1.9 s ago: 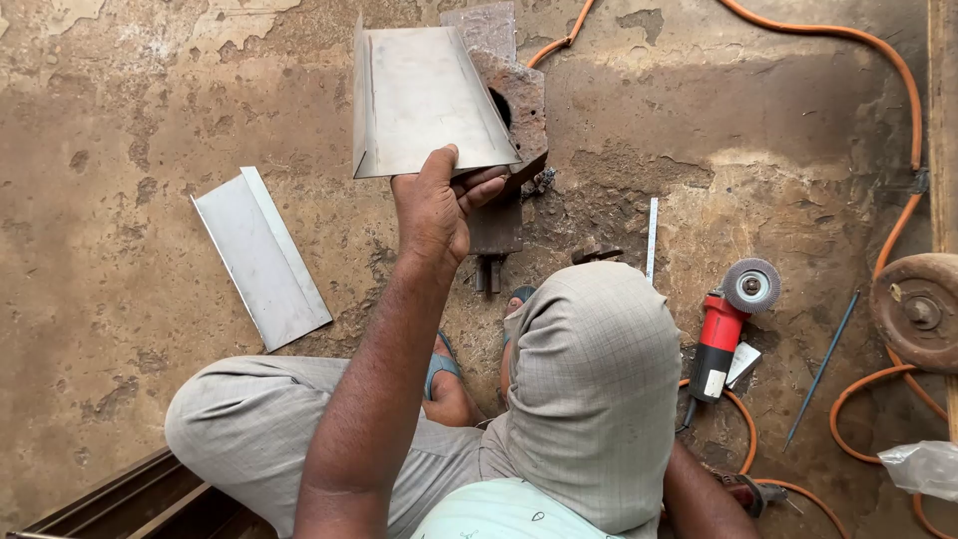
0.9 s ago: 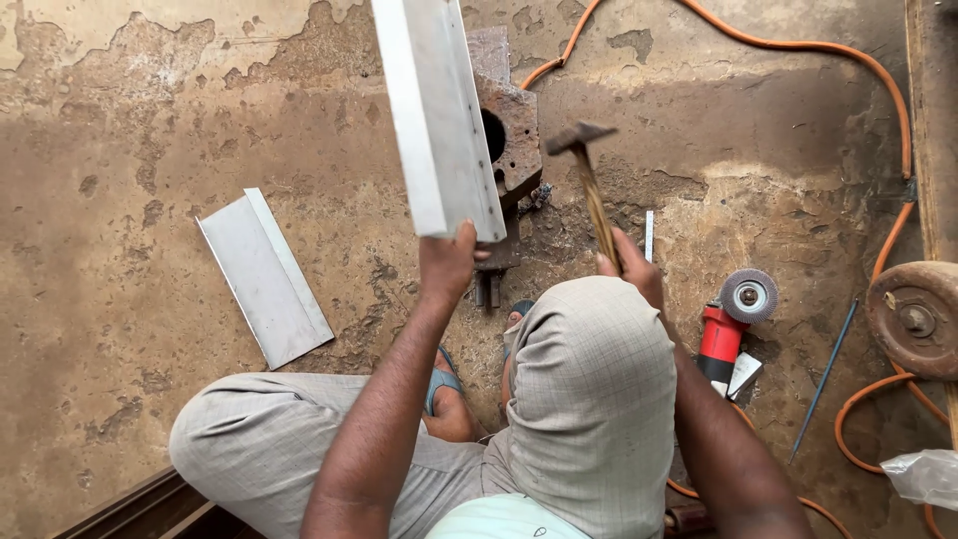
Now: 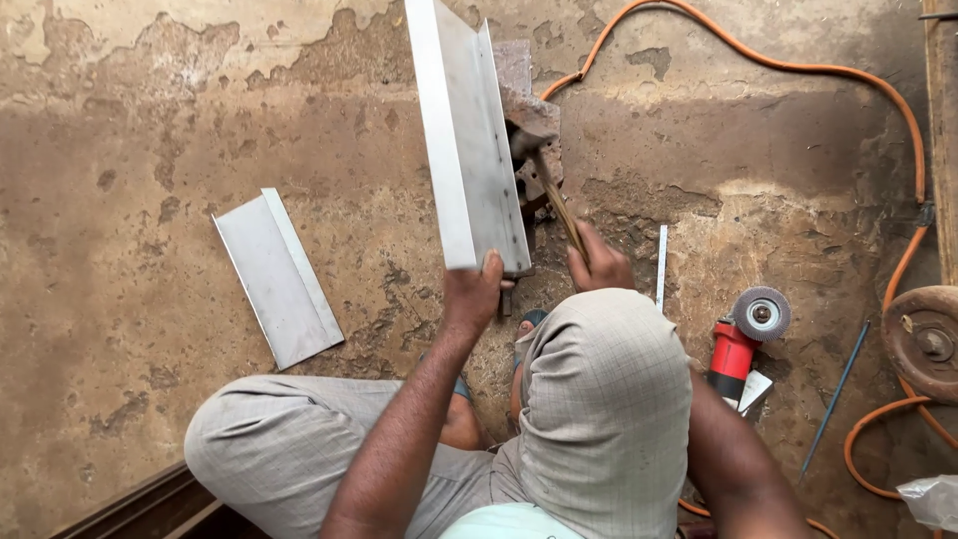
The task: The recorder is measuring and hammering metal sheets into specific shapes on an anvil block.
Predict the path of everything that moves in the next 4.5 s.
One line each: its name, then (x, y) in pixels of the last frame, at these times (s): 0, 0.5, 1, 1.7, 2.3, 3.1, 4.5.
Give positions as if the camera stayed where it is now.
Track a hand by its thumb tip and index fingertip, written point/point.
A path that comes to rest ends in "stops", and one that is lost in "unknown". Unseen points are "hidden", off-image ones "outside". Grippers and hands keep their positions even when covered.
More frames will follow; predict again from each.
bent steel sheet channel: (470, 138) (456, 113) (450, 100) (466, 89) (450, 76) (444, 84) (440, 85)
wooden-handled hammer: (555, 199) (574, 216) (568, 207) (546, 169) (568, 219) stops
left hand: (495, 254)/(495, 259) (481, 181)/(481, 165) (472, 182)/(465, 170) (488, 189)/(478, 187) (475, 166)/(464, 151) (465, 164)/(451, 146) (461, 139)/(453, 129)
right hand: (571, 245)/(573, 225) (580, 269)/(594, 242) (578, 255)/(581, 232) (567, 219)/(573, 187) (582, 267)/(586, 243) (577, 258)/(578, 243) (575, 257)/(584, 236)

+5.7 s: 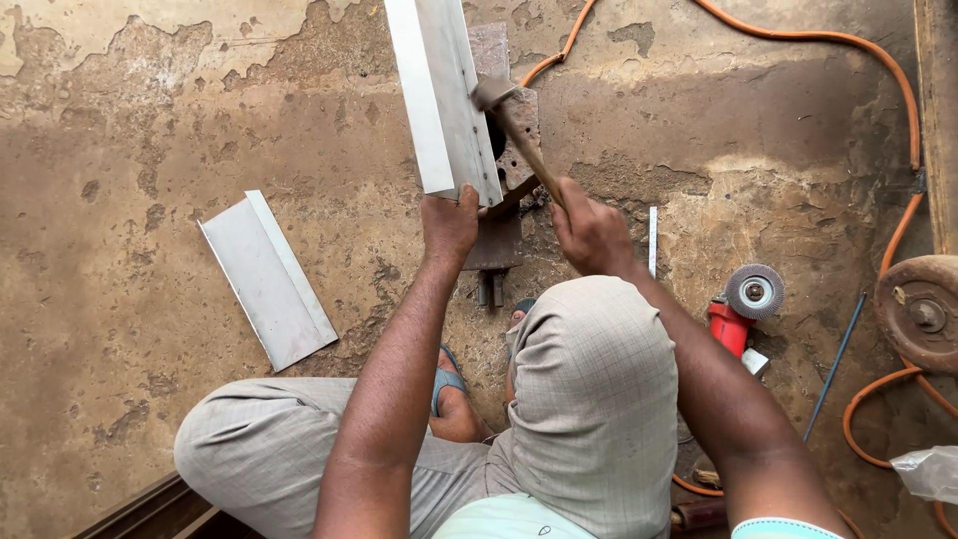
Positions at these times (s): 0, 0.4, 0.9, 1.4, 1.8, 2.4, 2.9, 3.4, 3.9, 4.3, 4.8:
bent steel sheet channel: (443, 90) (443, 80) (410, 70) (410, 76) (412, 79) (408, 67) (395, 71) (383, 123) (294, 273) (365, 236) (341, 225)
wooden-handled hammer: (530, 154) (543, 183) (552, 197) (553, 197) (558, 195) (599, 240) (585, 288) stops
steel ruler: (653, 250) (653, 250) (653, 250) (653, 250) (653, 250) (653, 250) (664, 281) (654, 268) (766, 196) (661, 121) (372, 260)
left hand: (470, 186)/(462, 184) (468, 184)/(464, 179) (434, 122)/(437, 116) (433, 121)/(433, 112) (435, 127)/(436, 122) (430, 135)/(420, 122) (425, 162)/(409, 147) (398, 197)/(399, 188) (294, 293)/(312, 298) (346, 241)/(336, 220) (337, 238)/(330, 223)
right hand: (553, 205)/(558, 186) (561, 228)/(568, 213) (564, 246)/(572, 228) (561, 247)/(569, 230) (563, 245)/(567, 228) (596, 288)/(597, 280) (641, 297)/(657, 299) (654, 285)/(667, 287) (768, 178)/(782, 175) (778, 99)/(762, 111) (431, 213)/(436, 218)

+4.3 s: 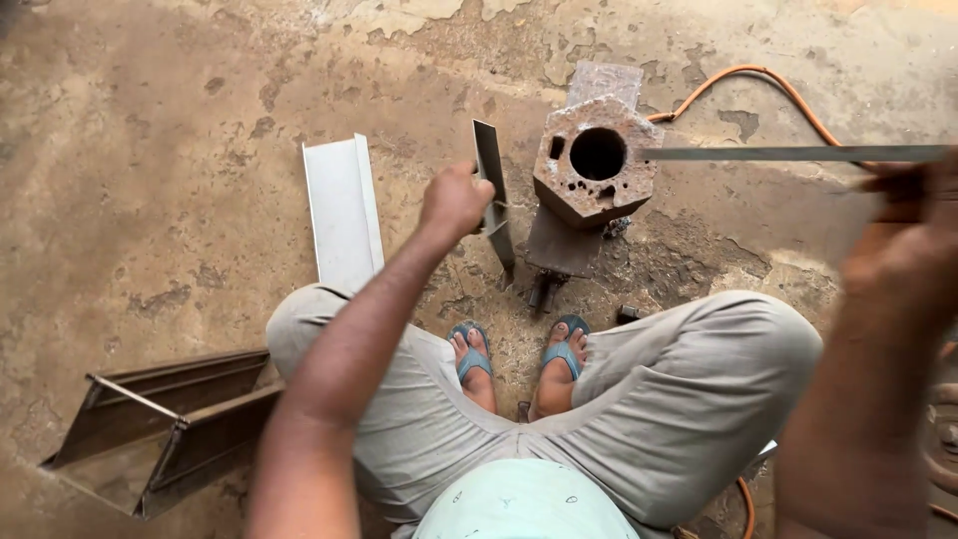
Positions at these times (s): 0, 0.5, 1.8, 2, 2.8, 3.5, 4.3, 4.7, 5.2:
bent steel sheet channel: (493, 195) (478, 177) (486, 166) (486, 165) (487, 167) (489, 168) (489, 168) (489, 169) (479, 173)
steel ruler: (838, 154) (569, 189) (554, 168) (557, 167) (558, 169) (559, 170) (562, 170) (562, 172) (560, 179)
left hand: (478, 192)/(471, 174) (473, 187)/(466, 174) (474, 212)/(473, 207) (472, 210)/(473, 203) (475, 213)/(473, 209) (478, 214)/(478, 207) (478, 213)/(477, 207) (477, 212)/(478, 207) (500, 221)/(461, 202)
right hand: (931, 171)/(913, 177) (577, 186)/(576, 193) (548, 186)/(546, 186) (551, 186)/(547, 185) stops

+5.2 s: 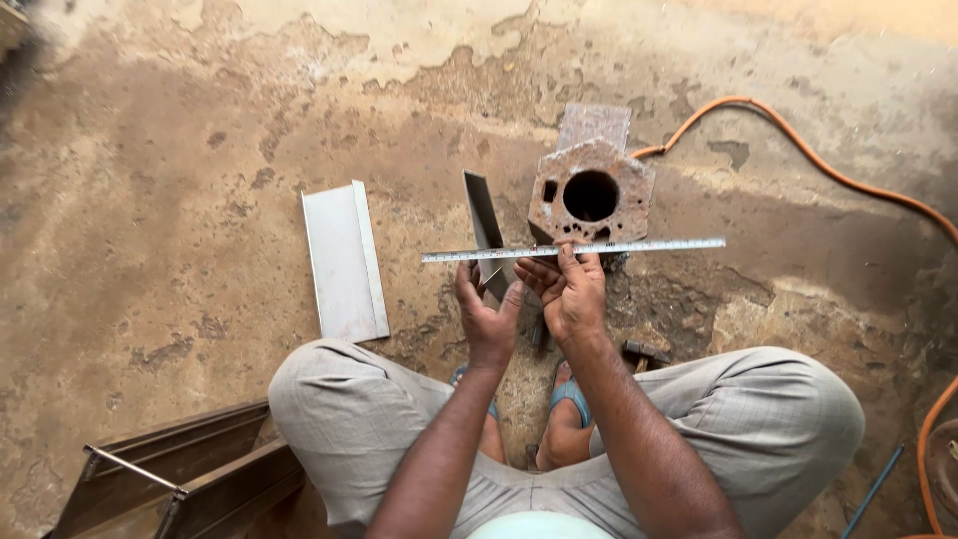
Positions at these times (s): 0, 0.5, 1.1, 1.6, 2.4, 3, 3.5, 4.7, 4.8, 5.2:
bent steel sheet channel: (488, 234) (439, 260) (463, 275) (436, 278) (482, 287) (493, 280) (499, 271) (495, 247) stops
steel ruler: (575, 249) (600, 242) (604, 243) (588, 251) (604, 244) (586, 246) (565, 223) (528, 208) stops
left hand: (511, 281)/(471, 262) (420, 266)/(400, 263) (435, 283)/(407, 269) (455, 286)/(405, 268) (465, 279)/(456, 285) (495, 249)/(490, 238) (491, 250)/(466, 237) (426, 217)/(430, 219) stops
right hand: (568, 246)/(561, 244) (595, 239)/(591, 235) (604, 241)/(600, 240) (587, 249)/(585, 247) (599, 243)/(597, 243) (577, 244)/(578, 242) (550, 224)/(553, 223) (584, 203)/(589, 202) (583, 201)/(589, 200) (589, 194)/(593, 196)

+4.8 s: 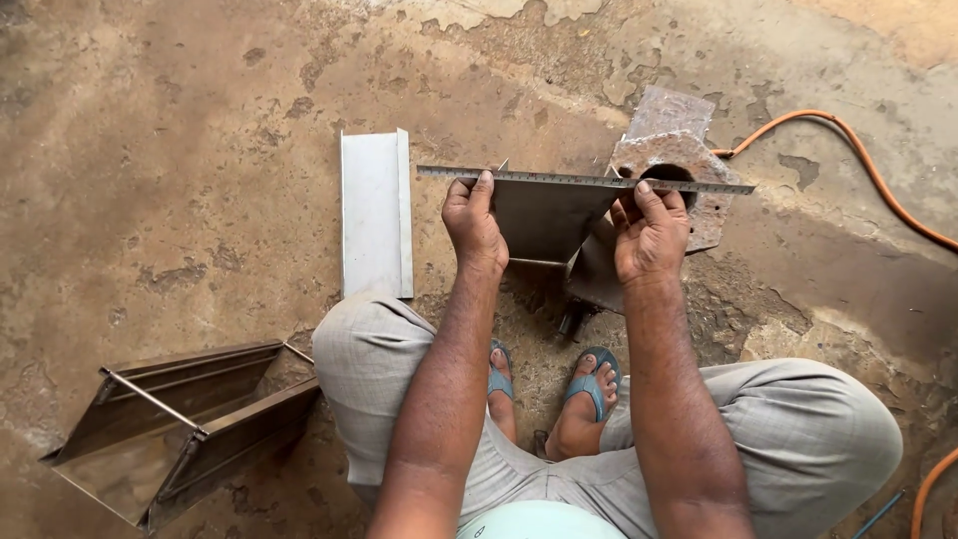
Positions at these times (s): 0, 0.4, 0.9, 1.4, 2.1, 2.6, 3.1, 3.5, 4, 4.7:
bent steel sheet channel: (548, 217) (551, 214) (553, 214) (554, 212) (547, 209) (550, 211) (550, 214) (548, 211) (549, 218) (554, 242)
left hand: (481, 173)/(484, 177) (480, 168)/(487, 175) (487, 170)/(492, 177) (493, 174)/(495, 176) (484, 170)/(481, 173) (484, 172)/(481, 173) (485, 173)/(483, 175) (487, 167)/(487, 171) (490, 172)/(492, 172) (508, 196)/(510, 190)

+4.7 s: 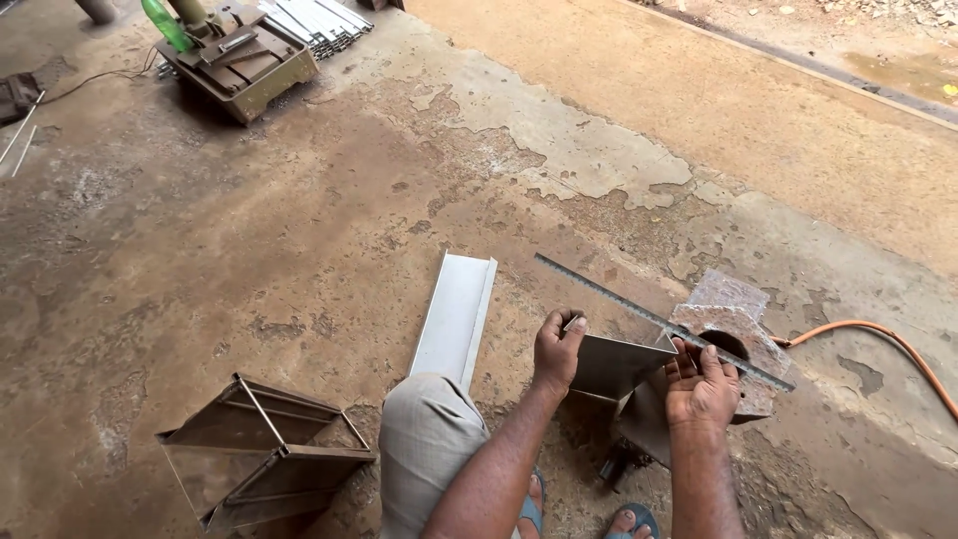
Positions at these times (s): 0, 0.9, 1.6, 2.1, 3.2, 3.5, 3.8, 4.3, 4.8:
bent steel sheet channel: (614, 367) (601, 374) (602, 391) (608, 407) (678, 369) (668, 378) (675, 393) (686, 403) (697, 406)
steel ruler: (663, 322) (637, 335) (635, 332) (610, 353) (913, 331) (835, 301) (771, 285) (750, 299) (752, 296)
left hand: (580, 318)/(582, 314) (553, 320)/(562, 325) (562, 342)/(567, 349) (581, 403)/(578, 386) (661, 310)/(642, 309) (658, 318)/(638, 307) (658, 328)/(639, 299) (663, 276)/(655, 270) (672, 275)/(662, 271)
right hand: (710, 345)/(710, 344) (697, 357)/(699, 358) (694, 348)/(693, 348) (640, 342)/(637, 347) outside (907, 325)/(910, 327) (824, 305)/(824, 304) (799, 309)/(795, 312) (803, 310)/(800, 312)

